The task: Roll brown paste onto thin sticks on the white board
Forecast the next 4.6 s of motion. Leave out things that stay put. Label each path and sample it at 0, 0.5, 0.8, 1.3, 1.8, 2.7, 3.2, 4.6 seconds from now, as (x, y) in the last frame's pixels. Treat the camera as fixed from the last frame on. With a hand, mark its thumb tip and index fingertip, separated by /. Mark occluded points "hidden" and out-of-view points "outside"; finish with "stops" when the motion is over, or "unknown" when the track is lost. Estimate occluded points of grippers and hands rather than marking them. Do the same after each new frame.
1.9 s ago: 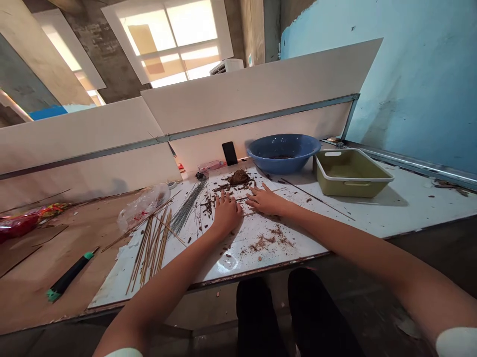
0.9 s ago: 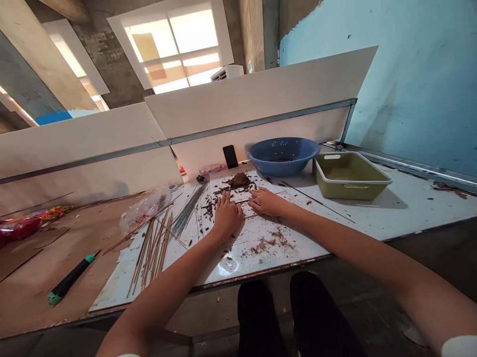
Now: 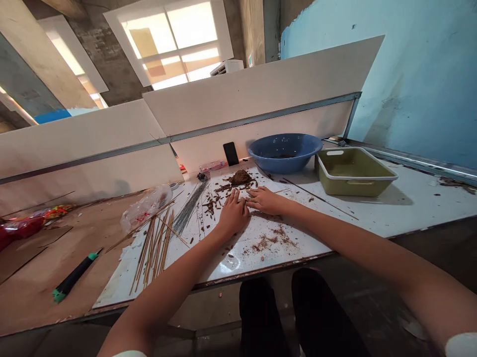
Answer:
left hand: (245, 207)/(245, 199) (242, 206)/(242, 199) (241, 206)/(239, 198) (240, 204)/(238, 201) (239, 204)/(234, 198) (238, 206)/(231, 197) (237, 204)/(230, 198) (234, 204)/(227, 197)
right hand: (247, 205)/(245, 202) (248, 203)/(246, 200) (249, 202)/(247, 198) (249, 202)/(250, 202) (250, 202)/(249, 197) (251, 202)/(250, 195) (250, 200)/(253, 200) (253, 197)/(255, 199)

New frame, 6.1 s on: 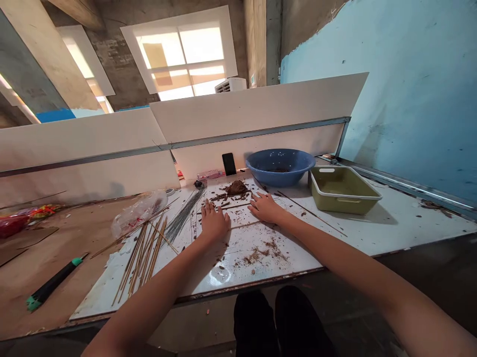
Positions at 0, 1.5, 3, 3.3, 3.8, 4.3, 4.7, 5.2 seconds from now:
left hand: (226, 214)/(219, 208) (230, 212)/(227, 204) (237, 216)/(233, 208) (237, 216)/(232, 209) (237, 215)/(233, 207) (237, 215)/(232, 206) (235, 214)/(232, 207) (233, 215)/(230, 209)
right hand: (249, 207)/(251, 207) (249, 204)/(251, 208) (242, 214)/(246, 204) stops

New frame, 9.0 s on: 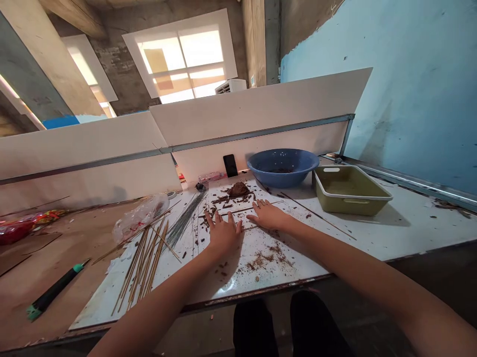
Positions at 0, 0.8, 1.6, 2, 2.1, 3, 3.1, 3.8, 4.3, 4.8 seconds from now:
left hand: (240, 222)/(231, 213) (241, 219)/(239, 209) (235, 212)/(236, 195) (235, 215)/(237, 213) (235, 215)/(237, 214) (232, 210)/(233, 213) (232, 209)/(233, 214) (245, 222)/(246, 214) (241, 221)/(240, 211) (241, 221)/(239, 212)
right hand: (246, 217)/(252, 204) (246, 216)/(252, 204) (246, 218)/(255, 212) (247, 218)/(255, 212) (247, 218)/(255, 212) (247, 217)/(254, 213) (247, 217)/(255, 213) (248, 218)/(255, 213) (245, 221)/(247, 207) (244, 220)/(245, 208)

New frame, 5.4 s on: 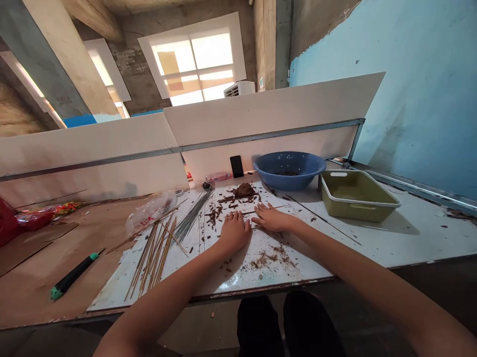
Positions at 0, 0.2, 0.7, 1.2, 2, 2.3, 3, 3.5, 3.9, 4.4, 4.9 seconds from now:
left hand: (247, 220)/(242, 212) (247, 220)/(243, 212) (246, 219)/(244, 211) (245, 218)/(241, 211) (242, 217)/(238, 210) (242, 218)/(238, 210) (240, 217)/(237, 211) (244, 220)/(239, 211) (245, 217)/(245, 210) (233, 207)/(234, 208) (231, 204)/(234, 205)

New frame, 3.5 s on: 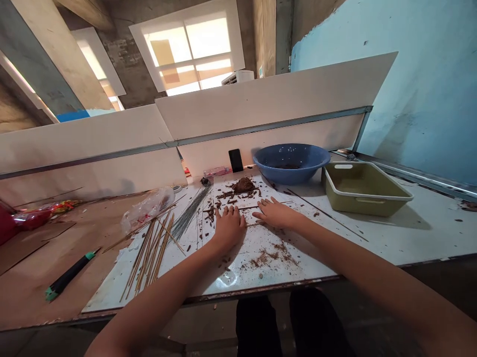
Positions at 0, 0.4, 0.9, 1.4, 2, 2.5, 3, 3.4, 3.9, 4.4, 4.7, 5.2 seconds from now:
left hand: (243, 216)/(239, 207) (244, 214)/(245, 206) (231, 203)/(233, 204) (230, 200)/(233, 201) (226, 200)/(229, 192) (224, 198)/(226, 194) (223, 197)/(226, 199) (220, 198)/(223, 198) (219, 196)/(218, 191) (225, 202)/(225, 201) (229, 210)/(230, 212) (227, 211)/(228, 212)

